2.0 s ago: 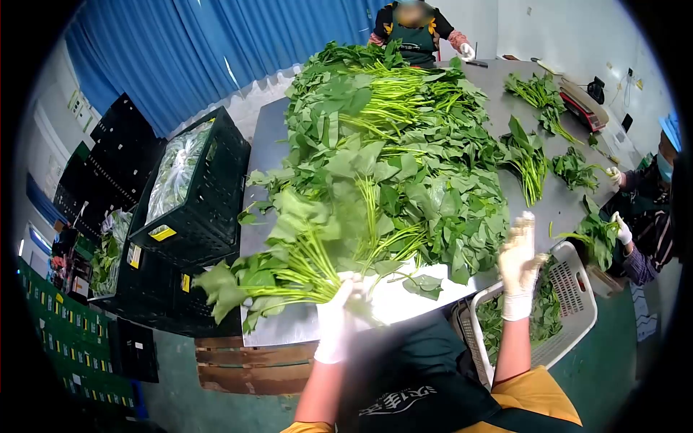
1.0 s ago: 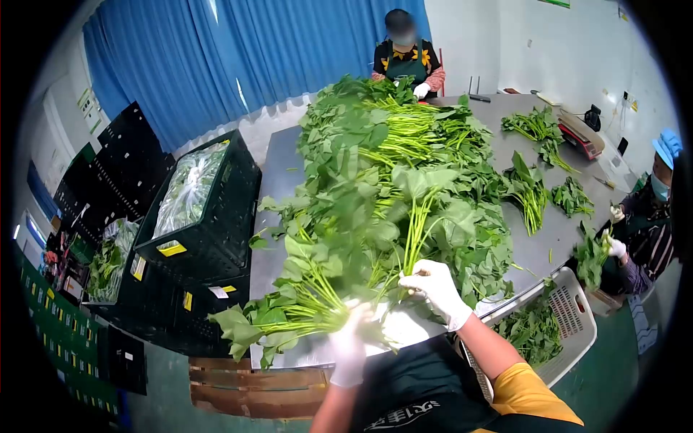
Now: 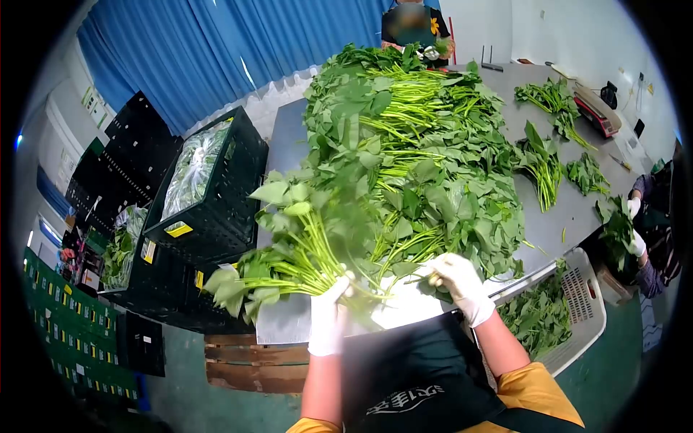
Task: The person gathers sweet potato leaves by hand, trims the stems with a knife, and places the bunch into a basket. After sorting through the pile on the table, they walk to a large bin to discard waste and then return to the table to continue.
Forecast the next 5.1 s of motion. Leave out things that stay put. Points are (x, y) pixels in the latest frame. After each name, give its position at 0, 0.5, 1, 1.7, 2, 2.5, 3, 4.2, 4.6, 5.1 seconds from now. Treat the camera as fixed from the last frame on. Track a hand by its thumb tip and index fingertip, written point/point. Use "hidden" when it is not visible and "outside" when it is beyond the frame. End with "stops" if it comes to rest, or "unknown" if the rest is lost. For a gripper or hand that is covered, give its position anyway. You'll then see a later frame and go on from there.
bunch of sweet potato leaves: (298, 260) (280, 267) (291, 278) (301, 274) (312, 267) (330, 253) (350, 249) (219, 257) (272, 261) (330, 256)
sweet potato sprig: hidden hidden (393, 239) (468, 221) (437, 202) (391, 236) hidden hidden hidden hidden
sweet potato sprig: hidden hidden hidden hidden hidden hidden hidden (347, 240) (409, 205) (392, 211)
left hand: (346, 277)/(339, 267) (323, 280)/(316, 270) (345, 296)/(337, 281) (359, 296)/(352, 282) (373, 292)/(364, 281) (384, 281)/(378, 269) (402, 278)/(396, 271) (252, 273)/(246, 257) (319, 282)/(312, 274) (380, 286)/(371, 275)
right hand: (435, 264)/(429, 268) (503, 283)/(502, 266) (378, 276)/(378, 270) (458, 272)/(458, 255) (423, 288)/(416, 278) (411, 296)/(402, 289) (405, 286)/(403, 278) (390, 276)/(387, 278) (396, 275)/(389, 275) (390, 300)/(391, 299)

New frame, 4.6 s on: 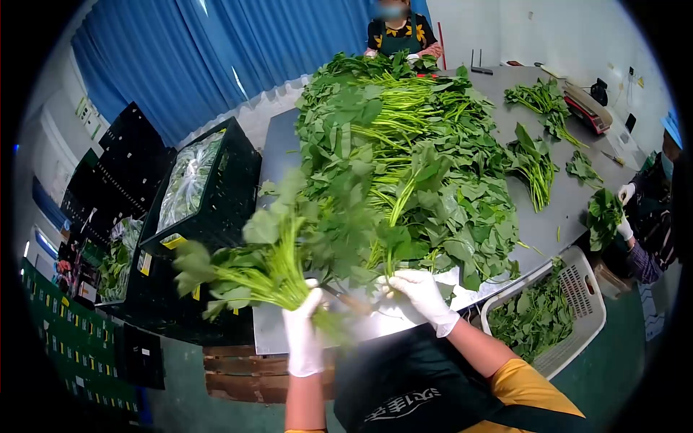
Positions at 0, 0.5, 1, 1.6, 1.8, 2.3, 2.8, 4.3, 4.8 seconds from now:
bunch of sweet potato leaves: (269, 271) (326, 265) (276, 272) (254, 298) (288, 290) (305, 266) (338, 250) (326, 236) (341, 240)
sweet potato sprig: (403, 211) (386, 218) hidden hidden hidden hidden hidden hidden hidden
sweet potato sprig: hidden hidden (386, 226) (388, 223) (404, 204) (412, 219) hidden hidden hidden
left hand: (316, 291)/(309, 282) (377, 292)/(367, 282) (321, 288)/(314, 284) (307, 306)/(296, 297) (320, 307)/(313, 296) (363, 276)/(354, 269) (394, 285)/(391, 276) (368, 266)/(361, 251) (376, 272)/(371, 258)
right hand: (392, 282)/(385, 281) (387, 306)/(388, 305) (504, 264)/(500, 264) (365, 261)/(387, 264) (387, 259)/(393, 258) (407, 278)/(396, 282) (426, 287)/(421, 284) (591, 267)/(570, 250) (442, 311)/(436, 299)

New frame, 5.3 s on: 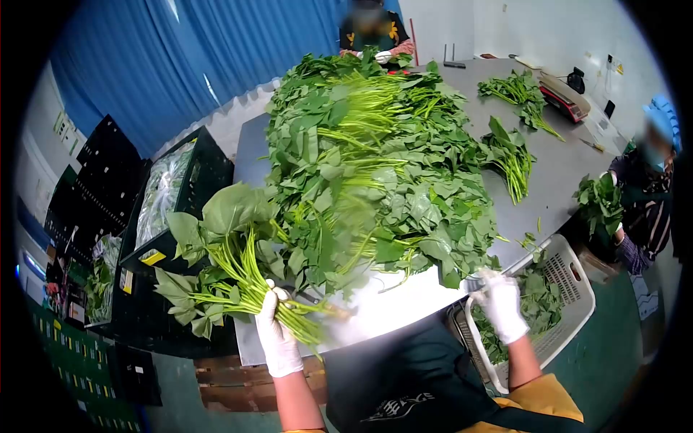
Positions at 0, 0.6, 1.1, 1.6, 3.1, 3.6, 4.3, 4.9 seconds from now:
bunch of sweet potato leaves: (236, 271) (197, 325) (210, 311) (231, 310) (356, 264) (362, 269) (325, 267) (228, 306)
left hand: (271, 294)/(268, 282) (244, 339)/(231, 328) (257, 334)/(245, 326) (285, 318)/(280, 314) (403, 312)/(392, 286) (410, 303)/(399, 286) (386, 294)/(378, 284) (275, 314)/(261, 302)
right hand: (473, 298)/(480, 273) (307, 327)/(310, 321) (374, 239)/(368, 236) (388, 257)/(383, 250) (474, 231)/(463, 228) (449, 284)/(442, 275) (441, 288)/(434, 286) (409, 265)/(403, 255)

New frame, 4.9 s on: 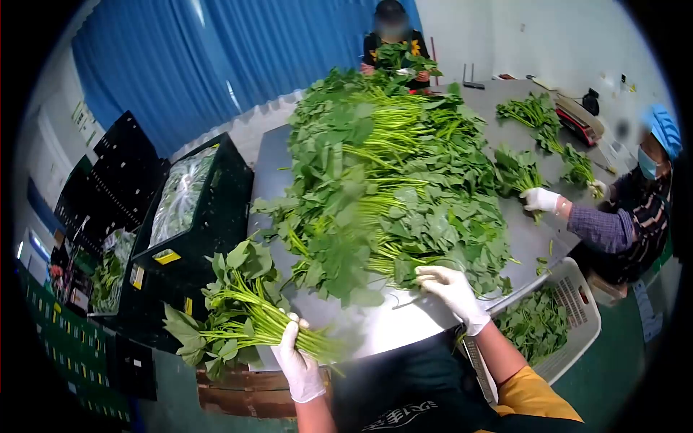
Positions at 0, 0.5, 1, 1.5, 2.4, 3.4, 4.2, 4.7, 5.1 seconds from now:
bunch of sweet potato leaves: (247, 312) (216, 324) (218, 326) (270, 323) (294, 319) (281, 328) (273, 320) (267, 303) (266, 306)
large clump of sweet potato leaves: hidden hidden hidden (463, 237) (463, 237) (456, 242) (493, 215) (538, 154) (472, 154)
handful of sweet potato stems: (330, 254) (294, 225) (294, 212) (391, 242) hidden hidden hidden hidden hidden
left hand: (294, 323)/(280, 311) (266, 333)/(254, 325) (263, 336)/(253, 326) (321, 335)/(314, 326) (341, 329)/(332, 320) (328, 336)/(320, 329) (320, 328)/(314, 324) (323, 329)/(315, 318) (332, 330)/(317, 317)
right hand: (426, 283)/(421, 273) (292, 251)/(294, 239) (293, 187)/(291, 182) (414, 284)/(404, 273) (451, 293)/(445, 292) (474, 263)/(491, 217) (535, 189)/(520, 175) (595, 161)/(571, 141) (514, 109)/(493, 89)

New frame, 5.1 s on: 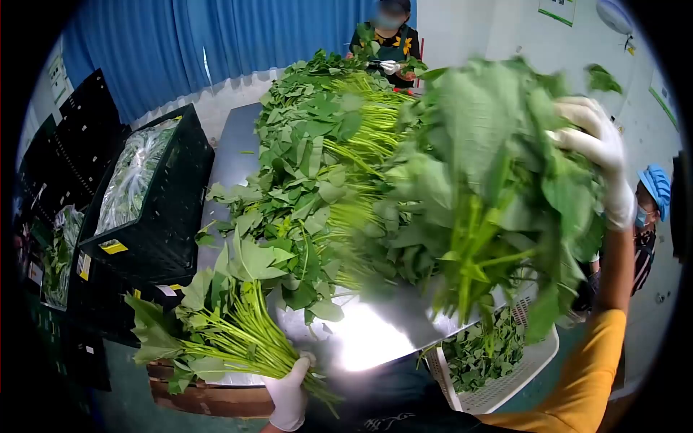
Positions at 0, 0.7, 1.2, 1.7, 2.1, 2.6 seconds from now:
bunch of sweet potato leaves: (227, 330) (245, 324) (236, 333) (243, 348) (246, 352) (306, 325)
large clump of sweet potato leaves: (498, 189) (384, 235) stops
sweet potato sprig: hidden (374, 274) (375, 282) (437, 293) (405, 247) (375, 274)
left hand: (306, 361)/(287, 344) (306, 338)/(299, 333) (284, 360)/(281, 332) (306, 349)/(297, 340) (319, 350)/(307, 341) (374, 342)/(359, 329)
right hand: (558, 156)/(547, 130) (455, 234)/(457, 198) (413, 321)/(416, 316) (470, 358)/(463, 370) (408, 336)/(401, 341) (397, 352)/(396, 346)

